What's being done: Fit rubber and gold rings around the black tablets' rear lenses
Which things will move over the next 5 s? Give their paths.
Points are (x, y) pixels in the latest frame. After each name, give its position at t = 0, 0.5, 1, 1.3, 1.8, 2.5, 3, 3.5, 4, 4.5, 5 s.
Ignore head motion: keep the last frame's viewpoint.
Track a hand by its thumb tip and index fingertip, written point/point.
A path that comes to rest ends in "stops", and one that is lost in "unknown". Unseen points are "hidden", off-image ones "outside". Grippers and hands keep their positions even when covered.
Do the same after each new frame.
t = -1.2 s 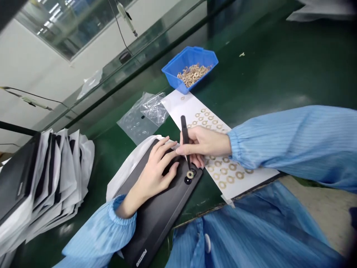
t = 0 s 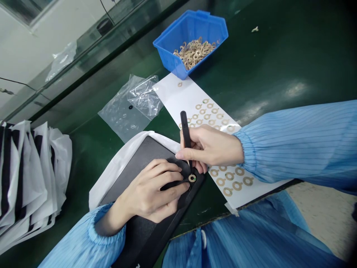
black tablet in white sleeve: (150, 199) (149, 200) (149, 199) (149, 198) (149, 199) (149, 201) (149, 200) (133, 224) (107, 260) stops
black tweezers: (187, 138) (187, 139) (188, 141) (188, 142) (191, 137) (194, 146) (191, 148) (207, 81) outside (137, 61) (129, 95)
left hand: (173, 193)/(189, 189) (174, 192)/(188, 189) (180, 192)/(193, 183) (182, 189)/(193, 181) (183, 187)/(193, 178) (183, 190)/(193, 183) (183, 192)/(193, 187) (184, 191)/(190, 191) (185, 195)/(189, 193) (131, 130)/(132, 137) (106, 124)/(109, 128)
right hand: (174, 155)/(188, 163) (175, 156)/(186, 158) (177, 160)/(186, 158) (178, 162)/(186, 160) (177, 157)/(187, 155) (180, 167)/(189, 164) (182, 174)/(191, 171) (180, 96)/(197, 95) (166, 1)/(171, 12) (126, 72)/(130, 71) (128, 103)/(130, 99)

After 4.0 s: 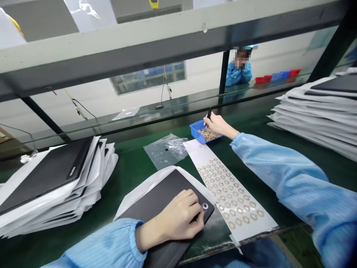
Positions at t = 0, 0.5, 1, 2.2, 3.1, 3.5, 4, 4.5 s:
black tweezers: (208, 118) (184, 131) (169, 142) (171, 140) (172, 139) (174, 136) (203, 171) (207, 188)
small black lens ring: (166, 150) (166, 150) (166, 150) hidden hidden hidden (198, 185) (206, 205)
left hand: (202, 211)/(203, 216) (171, 161)/(168, 166) (147, 154)/(146, 158) (164, 142)/(165, 142) (155, 145)/(153, 144) (154, 146)/(149, 144) (172, 161)/(171, 161) (189, 191)/(191, 194)
right hand: (203, 118)/(205, 121) (178, 133)/(178, 133) (167, 146)/(168, 144) (167, 143)/(169, 145) (168, 144)/(169, 144) (167, 141)/(167, 144) (198, 182)/(201, 185) (207, 202)/(211, 206)

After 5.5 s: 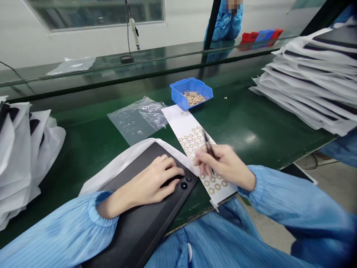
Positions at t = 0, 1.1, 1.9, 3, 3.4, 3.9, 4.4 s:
black tablet in white sleeve: (142, 207) (147, 191) (147, 195) (147, 197) (148, 198) stops
black tweezers: (209, 150) (221, 172) (220, 171) (218, 167) stops
right hand: (196, 155)/(198, 169) (197, 171)/(198, 175) stops

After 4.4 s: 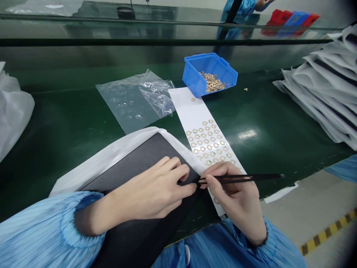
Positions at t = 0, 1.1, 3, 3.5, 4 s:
black tweezers: (240, 178) hidden (174, 131) (168, 132) (169, 132)
clear plastic bag: (136, 100) (136, 100) (136, 100) (136, 100) (92, 101)
left hand: (181, 193)/(193, 190) (183, 186)/(180, 189) unknown
right hand: (207, 176)/(209, 181) (232, 166)/(237, 170) (166, 134)/(172, 139) (161, 134)/(166, 140) (161, 137)/(165, 140)

